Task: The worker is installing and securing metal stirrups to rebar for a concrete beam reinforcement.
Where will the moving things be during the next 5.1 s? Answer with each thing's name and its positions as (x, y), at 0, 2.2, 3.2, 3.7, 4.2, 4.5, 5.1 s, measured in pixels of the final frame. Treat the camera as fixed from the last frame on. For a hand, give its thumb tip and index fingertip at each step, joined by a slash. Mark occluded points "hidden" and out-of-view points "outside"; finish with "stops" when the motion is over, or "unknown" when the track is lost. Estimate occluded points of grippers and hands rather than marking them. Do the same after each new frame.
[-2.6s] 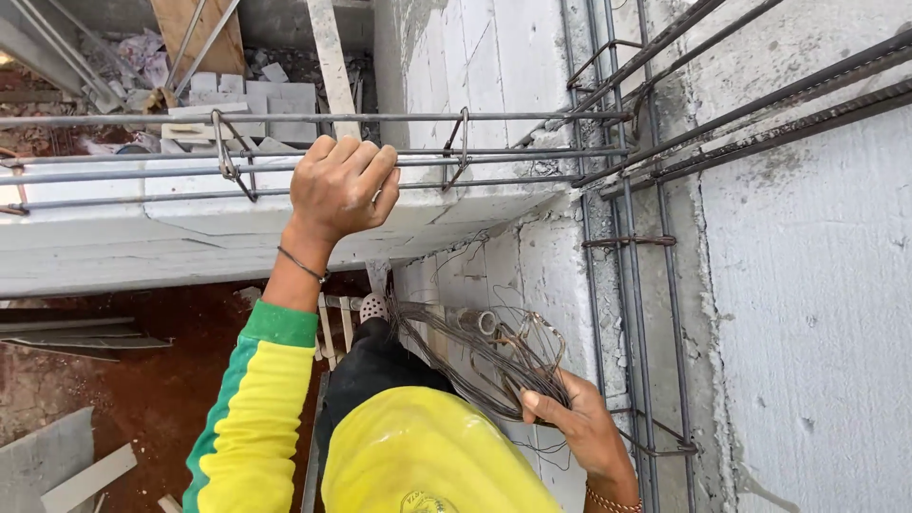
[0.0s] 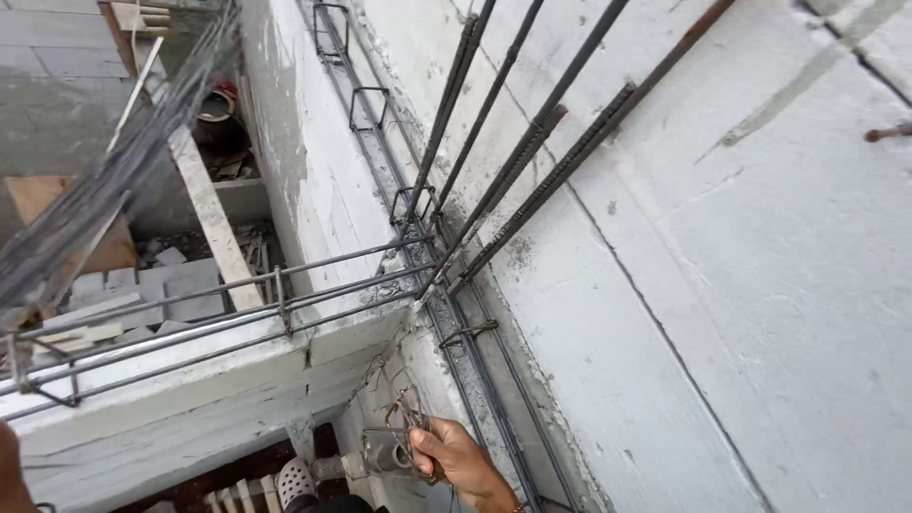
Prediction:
bunch of metal stirrups: (410, 425) (422, 429) hidden hidden (430, 406) (445, 427) (430, 407)
rectangular metal stirrup: hidden hidden (437, 192) (326, 203) (245, 212) (206, 216) (337, 491)
loose strands of tie wire: hidden (401, 368) hidden hidden hidden hidden (424, 350)
right hand: (419, 423)/(421, 442) (452, 419)/(434, 445) unknown

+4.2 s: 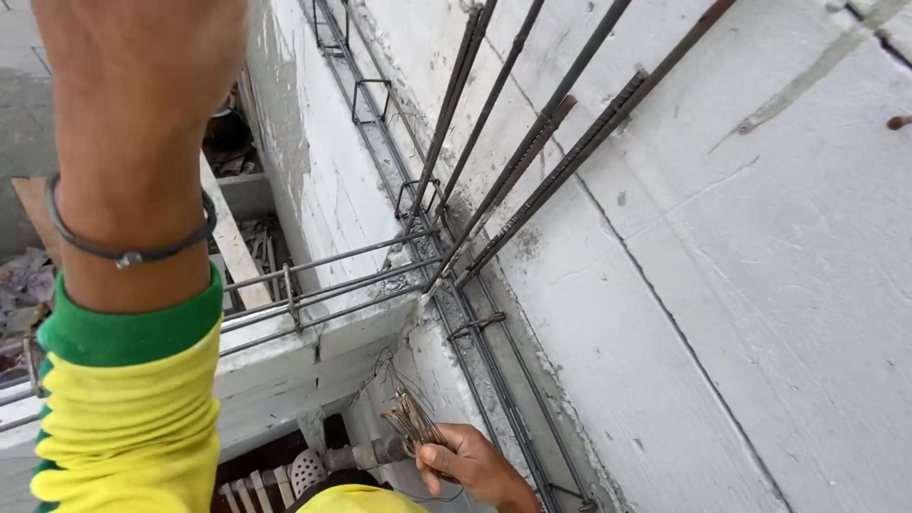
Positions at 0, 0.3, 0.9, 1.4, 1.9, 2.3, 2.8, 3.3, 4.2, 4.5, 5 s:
bunch of metal stirrups: (413, 425) (426, 447) (407, 431) (382, 455) (353, 470) (331, 483) outside outside outside outside outside
rectangular metal stirrup: (169, 279) (133, 288) outside outside outside outside outside outside outside hidden hidden
loose strands of tie wire: hidden hidden (395, 369) (386, 405) (376, 419) (448, 448) outside outside (143, 455) stops
right hand: (424, 446)/(425, 471) (460, 504)/outside (427, 450)/(412, 471) (389, 466)/(394, 482) (396, 463)/(393, 455) (486, 415)/(479, 409) (348, 510)/(351, 496) (32, 402)/(37, 381) (184, 291)/(173, 294) (192, 300)/(187, 295) (189, 308)/(180, 298)

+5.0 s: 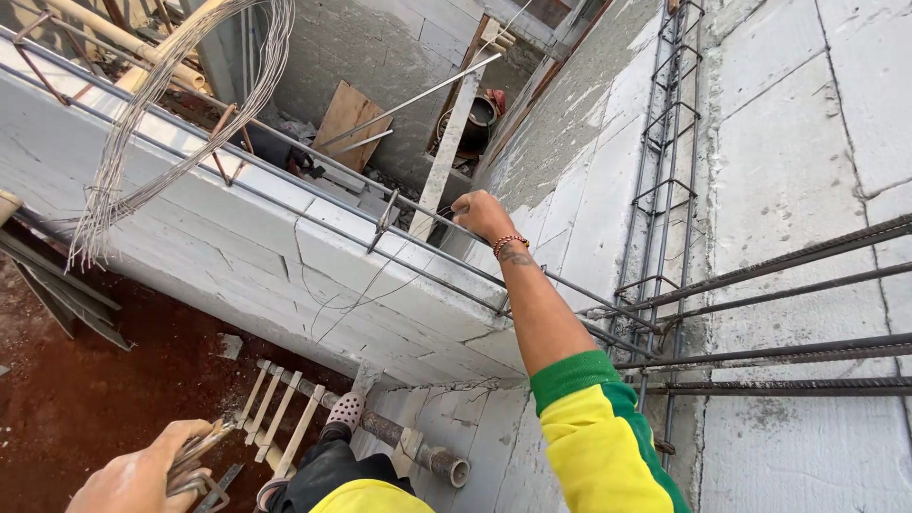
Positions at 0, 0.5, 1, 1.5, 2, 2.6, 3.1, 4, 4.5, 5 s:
bunch of metal stirrups: (197, 459) (322, 468) (366, 456) (380, 445) (376, 454) (490, 436) (587, 386) (792, 248) outside (898, 187)
rectangular metal stirrup: hidden hidden hidden hidden hidden hidden (611, 433) outside outside hidden
loose strands of tie wire: (363, 285) (382, 293) stops
left hand: (203, 479)/(202, 423) (316, 499)/(333, 443) (374, 488)/(384, 440) (382, 479)/(397, 434) (382, 481)/(396, 433) (466, 449)/(488, 407) (587, 394)/(590, 344) (889, 365)/outside outside outside
right hand: (456, 222)/(454, 212) (459, 220)/(458, 191) (492, 212)/(500, 194) (432, 379)/(449, 354) (445, 264)/(450, 280) (516, 414)/(514, 396) (612, 428)/(624, 414) outside unknown

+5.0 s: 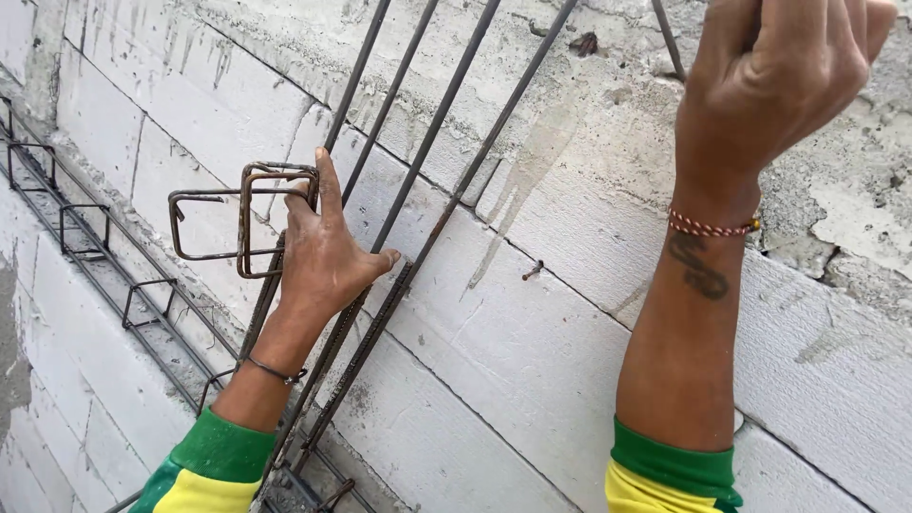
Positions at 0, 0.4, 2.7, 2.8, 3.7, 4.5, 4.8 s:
bunch of metal stirrups: (274, 218) (277, 222) (291, 219) (292, 219) (290, 206) (218, 452) (202, 428)
rectangular metal stirrup: (670, 40) (673, 42) hidden (589, 69) (484, 137) stops
rectangular metal stirrup: hidden hidden hidden hidden hidden (289, 460) (266, 466)
left hand: (402, 253)/(321, 145) (402, 257)/(321, 157) (400, 261)/(352, 172) (401, 261)/(351, 170) (418, 244)/(344, 159) (178, 428)/(219, 362) (191, 397)/(194, 352)
right hand: outside outside/(724, 42) unknown

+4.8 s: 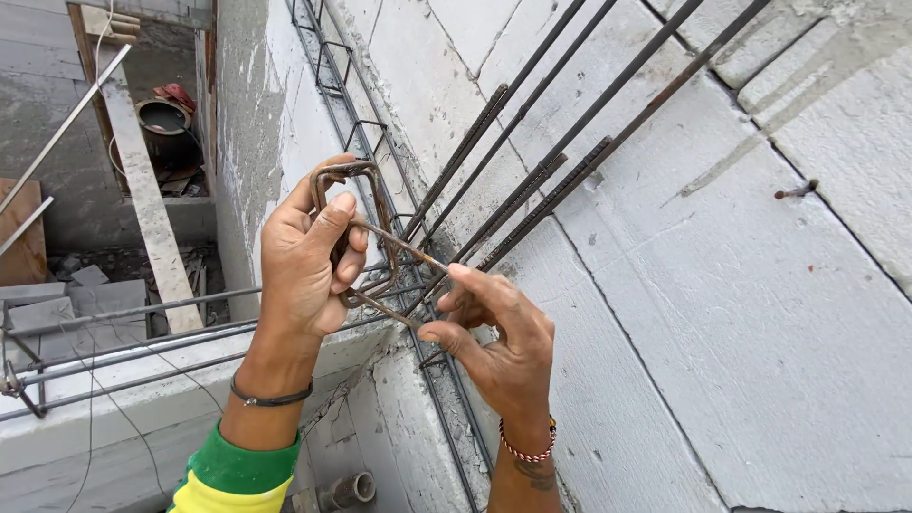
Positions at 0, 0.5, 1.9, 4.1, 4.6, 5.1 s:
bunch of metal stirrups: (356, 228) (397, 104) (441, 89) hidden hidden outside
rectangular metal stirrup: (399, 274) (469, 150) hidden (642, 28) (643, 10) outside
left hand: (351, 196)/(358, 162) (384, 55)/(394, 29) (572, 136)/(500, 17) (504, 44)/(485, 22) (529, 28)/(514, 15) outside
right hand: (429, 323)/(462, 261) (493, 247)/(510, 208) outside outside/(700, 26) (631, 22)/(643, 14) (601, 99)/(617, 70)

